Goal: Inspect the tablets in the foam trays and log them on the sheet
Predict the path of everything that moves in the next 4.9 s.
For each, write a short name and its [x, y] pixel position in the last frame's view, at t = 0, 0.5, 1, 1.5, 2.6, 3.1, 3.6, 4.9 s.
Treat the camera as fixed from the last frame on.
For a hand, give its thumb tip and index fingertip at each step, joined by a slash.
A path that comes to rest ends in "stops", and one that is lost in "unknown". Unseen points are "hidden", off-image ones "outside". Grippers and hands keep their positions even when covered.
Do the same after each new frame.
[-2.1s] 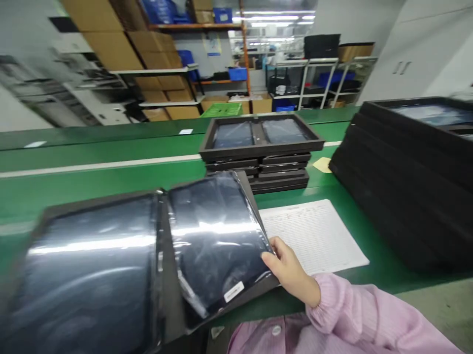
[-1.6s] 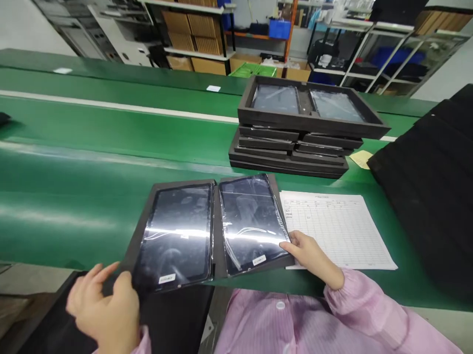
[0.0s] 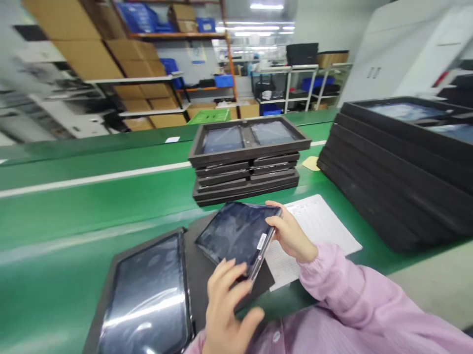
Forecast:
flat black foam sheet: [194, 280] [194, 280] [194, 280] [194, 280] [194, 280] [191, 282] [187, 293] [187, 293]
black tablet in plastic film: [235, 236] [262, 232] [272, 228] [268, 231] [267, 265] [230, 250] [226, 253] hidden
black tablet in plastic film: [146, 298] [146, 298] [146, 298] [146, 298] [146, 298] [146, 298] [141, 308] [249, 247]
left hand: [255, 303]/[250, 293] [263, 261]/[261, 248] [273, 258]/[272, 244] [268, 259]/[268, 249] [245, 282]/[244, 271] outside outside [224, 306]/[218, 307]
right hand: [267, 221]/[267, 204] [294, 245]/[276, 219] [311, 258]/[290, 230] [301, 257]/[280, 230] [281, 233]/[270, 222] [249, 236]/[252, 226] [243, 257]/[241, 247] [295, 264]/[272, 238]

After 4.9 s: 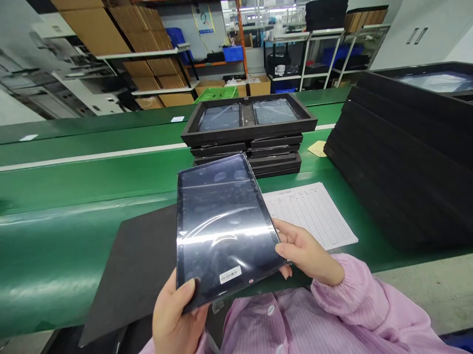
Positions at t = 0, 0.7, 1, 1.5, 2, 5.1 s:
black tablet in plastic film: [222, 228] [198, 212] [202, 217] [222, 223] [222, 222] [149, 244]
left hand: [195, 280]/[193, 279] [212, 270]/[204, 268] unknown
right hand: [274, 249]/[254, 222] [257, 263]/[271, 211] [252, 258]/[266, 211] [250, 250]/[262, 204] [253, 249]/[265, 202] [370, 216]/[363, 239]

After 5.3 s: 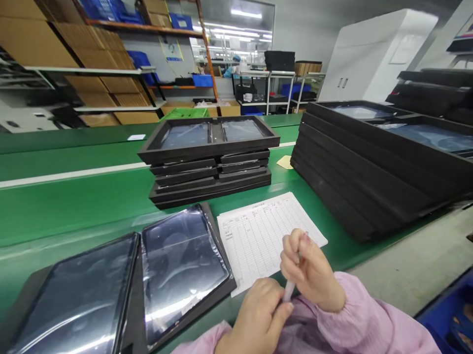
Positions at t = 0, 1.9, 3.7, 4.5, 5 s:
pink pen: [293, 275] [272, 223] [270, 207] [214, 257] [276, 145]
right hand: [296, 244]/[296, 259] [251, 223]/[260, 227] [250, 207]/[254, 211] [203, 279]/[203, 272] [271, 138]/[276, 130]

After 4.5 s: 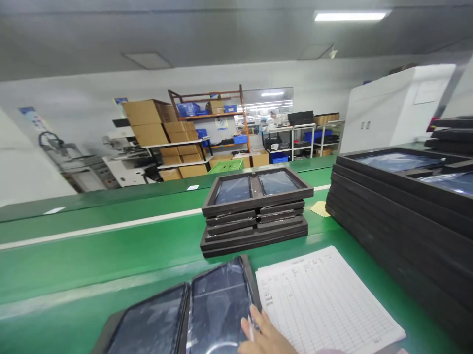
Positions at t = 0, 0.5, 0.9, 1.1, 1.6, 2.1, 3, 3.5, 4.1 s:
pink pen: [251, 329] [310, 197] [311, 228] [312, 246] outside [300, 351] [297, 351] outside outside
black foam tray holding two tablets: [256, 189] [256, 189] [256, 189] [249, 187] outside outside outside outside [180, 345]
right hand: outside/[240, 350] [305, 191]/[308, 184] [301, 186]/[302, 185] [303, 184]/[304, 179] [291, 334]/[283, 285] [277, 344]/[282, 302] [277, 344]/[280, 301] [278, 347]/[277, 305] outside/[274, 309]

